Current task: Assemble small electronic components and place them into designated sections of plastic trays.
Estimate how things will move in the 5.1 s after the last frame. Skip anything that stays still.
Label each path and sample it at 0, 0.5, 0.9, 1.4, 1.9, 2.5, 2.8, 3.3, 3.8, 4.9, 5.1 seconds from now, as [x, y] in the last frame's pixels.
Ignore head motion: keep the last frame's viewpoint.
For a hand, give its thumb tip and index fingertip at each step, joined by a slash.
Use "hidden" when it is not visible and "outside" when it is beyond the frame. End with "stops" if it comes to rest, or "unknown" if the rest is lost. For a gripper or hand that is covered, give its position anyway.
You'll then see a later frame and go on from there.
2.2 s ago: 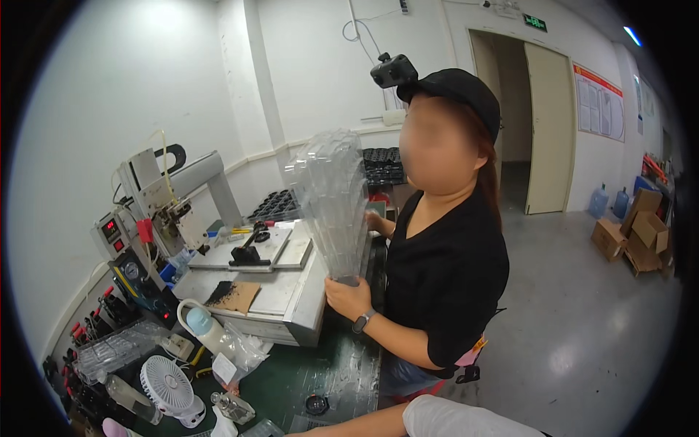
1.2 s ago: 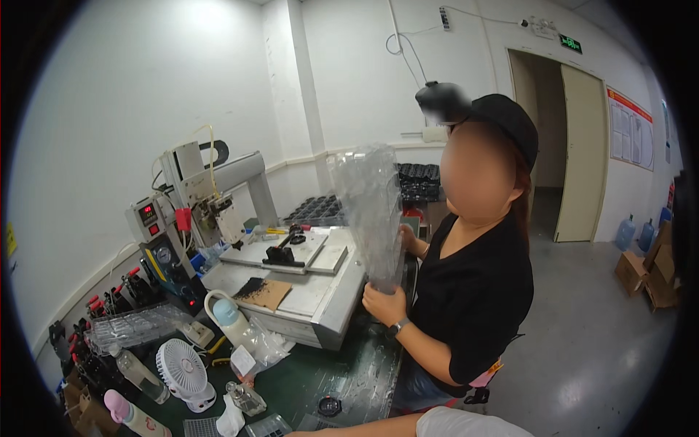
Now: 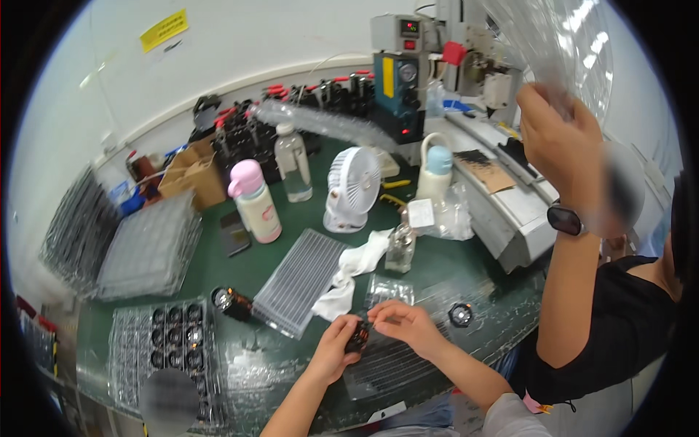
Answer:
round black component with orange flex cable: [357, 336] [358, 339] [356, 339] [361, 339] [360, 339] [362, 337] [360, 337] [361, 340] [309, 321] stops
white wiping cloth: [334, 298] [334, 298] [334, 298] [334, 298] [334, 298] [334, 298] [334, 298] [334, 298] [334, 298] [345, 303] [349, 301]
left hand: [350, 319]/[361, 321] [354, 323]/[364, 328] [357, 321]/[367, 327] [354, 321]/[364, 326] [355, 321]/[363, 324] [354, 321]/[364, 322] [353, 320]/[363, 320] [357, 322]/[363, 321] [297, 304]/[306, 302] stops
right hand: [379, 326]/[375, 322] [367, 329]/[362, 324] [243, 197]/[246, 187] [373, 335]/[371, 331] [372, 338]/[373, 332] [374, 340]/[383, 329] [371, 343]/[381, 334] [370, 343]/[383, 337] [349, 322]/[349, 298] [360, 312]/[340, 296] [363, 309]/[349, 301]

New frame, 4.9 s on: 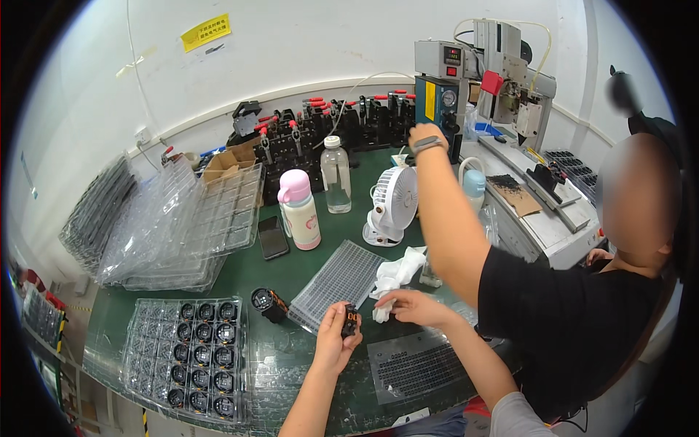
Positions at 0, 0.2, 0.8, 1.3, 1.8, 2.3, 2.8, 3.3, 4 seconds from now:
round black component with orange flex cable: [349, 321] [350, 321] [358, 329] [363, 330] [361, 329] [362, 329] [362, 323] [361, 330] [333, 317]
white wiping cloth: [382, 310] [385, 310] [382, 324] [385, 326] [372, 330] [385, 325] [370, 338] [383, 329] [383, 313]
left hand: [339, 305]/[348, 304] [339, 305]/[348, 304] [347, 311]/[359, 312] [354, 313]/[364, 313] [353, 312]/[361, 311] [349, 311]/[362, 313] [351, 311]/[360, 310] [351, 314]/[363, 314] [321, 302]/[327, 301]
right hand: [395, 320]/[378, 304] [397, 318]/[385, 309] [387, 329]/[379, 314] [387, 333]/[382, 323] [380, 337]/[372, 325] [387, 330]/[383, 318] [375, 343]/[370, 333] [384, 333]/[381, 322] [385, 321]/[379, 306]

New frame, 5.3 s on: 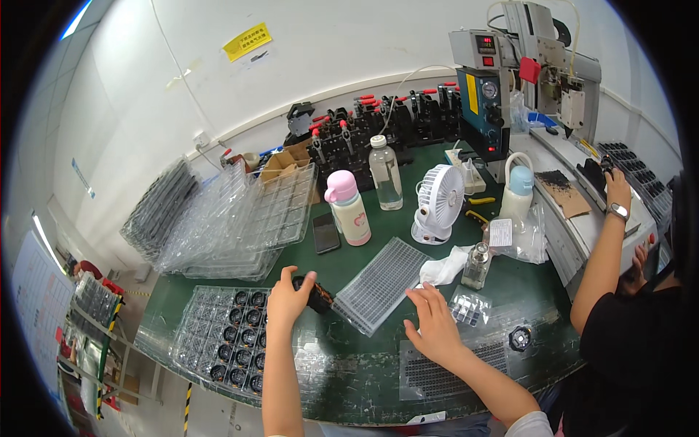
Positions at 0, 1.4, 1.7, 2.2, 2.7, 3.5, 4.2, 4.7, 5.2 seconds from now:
round black component with orange flex cable: [299, 284] [306, 285] [308, 286] [269, 286] [196, 359] [204, 338] [214, 328] [222, 306] [231, 298]
left hand: [312, 278]/[294, 274] [316, 296]/[297, 280] [319, 297]/[299, 281] [283, 298]/[268, 275] [202, 370]/[197, 351] [205, 342]/[208, 331] [213, 333]/[218, 320] [218, 310]/[225, 294] [227, 303]/[232, 289]
right hand: [410, 323]/[412, 292] [400, 331]/[402, 299] [400, 331]/[401, 300] [407, 330]/[406, 299] [415, 330]/[410, 302] [417, 332]/[411, 304] [412, 335]/[411, 302] [409, 341]/[410, 303] [406, 343]/[407, 306]

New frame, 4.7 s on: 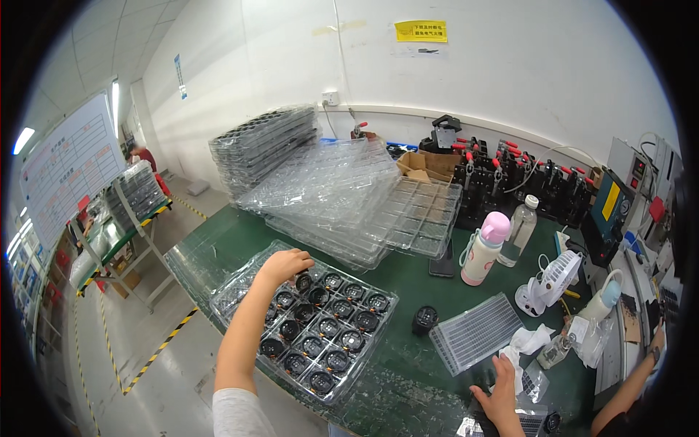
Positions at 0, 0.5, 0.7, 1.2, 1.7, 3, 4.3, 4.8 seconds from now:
round black component with orange flex cable: [303, 277] [314, 273] stops
stack of round black components: [425, 320] [425, 320] [425, 320] [424, 320] [424, 320] [388, 308] [256, 288] [271, 278]
left hand: [293, 277]/[310, 267] [304, 275]/[318, 264] [309, 275]/[319, 268] [442, 322]/[418, 297] [418, 331]/[418, 307] [381, 322]/[388, 295] [250, 291]/[262, 280] [266, 280]/[277, 269]
right hand: [474, 391]/[497, 359] [471, 392]/[494, 361] [472, 390]/[492, 362] [470, 391]/[486, 365] [469, 391]/[485, 365] [473, 393]/[486, 367] [419, 431]/[418, 413] [416, 433]/[418, 414]

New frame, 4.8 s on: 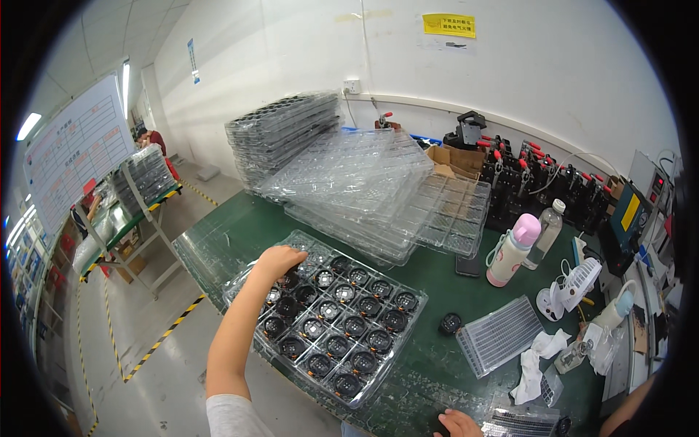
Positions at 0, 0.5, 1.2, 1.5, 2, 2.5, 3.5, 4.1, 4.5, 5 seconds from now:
stack of round black components: [291, 270] [312, 253] hidden hidden hidden hidden hidden hidden hidden hidden
left hand: [285, 272]/[297, 260] [299, 259]/[318, 246] [344, 271]/[343, 260] [328, 273]/[327, 262] [310, 277]/[305, 271] [282, 299]/[286, 298] [393, 324]/[402, 307] [433, 325]/[442, 308] [498, 374]/[509, 360] [496, 418]/[497, 401]
right hand: [438, 435]/[443, 416] [437, 436]/[445, 414] [436, 434]/[445, 413] [436, 435]/[445, 413] [438, 433]/[444, 413] [442, 432]/[446, 416] [462, 435]/[463, 423] outside/[461, 432] outside/[520, 426] [555, 436]/[562, 433]

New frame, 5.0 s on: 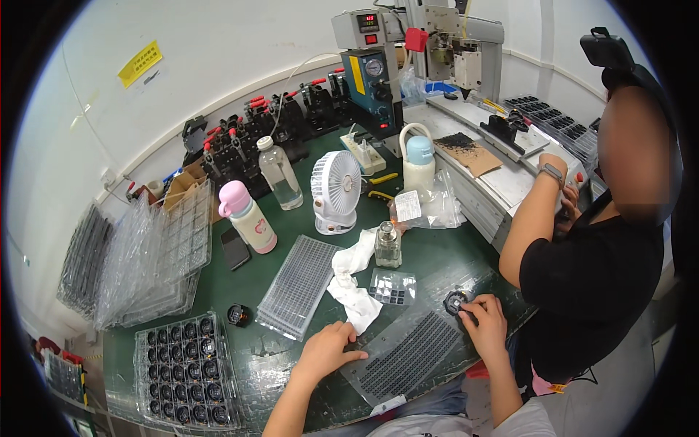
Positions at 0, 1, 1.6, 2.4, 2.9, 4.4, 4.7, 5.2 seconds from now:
round black component with orange flex cable: [455, 303] [329, 326] [328, 324] [346, 337] [353, 341] stops
left hand: [366, 354]/[349, 341] [338, 323]/[329, 312] [332, 320]/[324, 308] [344, 325]/[349, 320] [353, 329]/[359, 325] stops
right hand: [465, 315]/[469, 307] [384, 358]/[374, 347] [378, 351]/[377, 343] [370, 339]/[370, 334] [369, 340]/[366, 338] [368, 339]/[365, 335] [367, 340]/[365, 335] [366, 347]/[371, 337]

